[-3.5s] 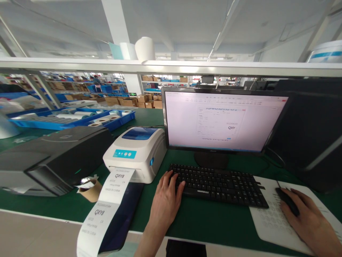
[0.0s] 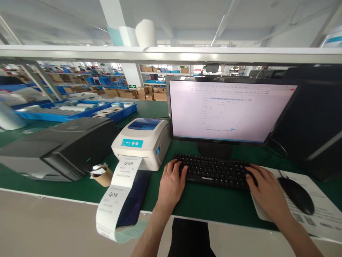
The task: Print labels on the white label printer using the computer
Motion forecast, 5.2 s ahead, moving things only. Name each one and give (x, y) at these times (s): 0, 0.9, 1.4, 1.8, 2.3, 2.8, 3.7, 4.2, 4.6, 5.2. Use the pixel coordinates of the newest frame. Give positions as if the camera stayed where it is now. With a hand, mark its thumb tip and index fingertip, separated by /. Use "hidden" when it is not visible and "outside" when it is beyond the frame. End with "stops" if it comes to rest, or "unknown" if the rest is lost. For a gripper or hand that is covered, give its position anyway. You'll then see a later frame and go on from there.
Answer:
black wired computer mouse: (297, 195) (297, 195) (292, 186) (290, 187) (290, 187) (291, 188) (291, 187) stops
right hand: (249, 176)/(246, 168) (262, 180)/(254, 176) (286, 183)/(288, 174) (284, 189)/(285, 177) (285, 189)/(285, 178) (285, 189)/(286, 178) (285, 188)/(286, 177) (284, 186)/(285, 176) (285, 186)/(286, 177) (290, 188)/(288, 179)

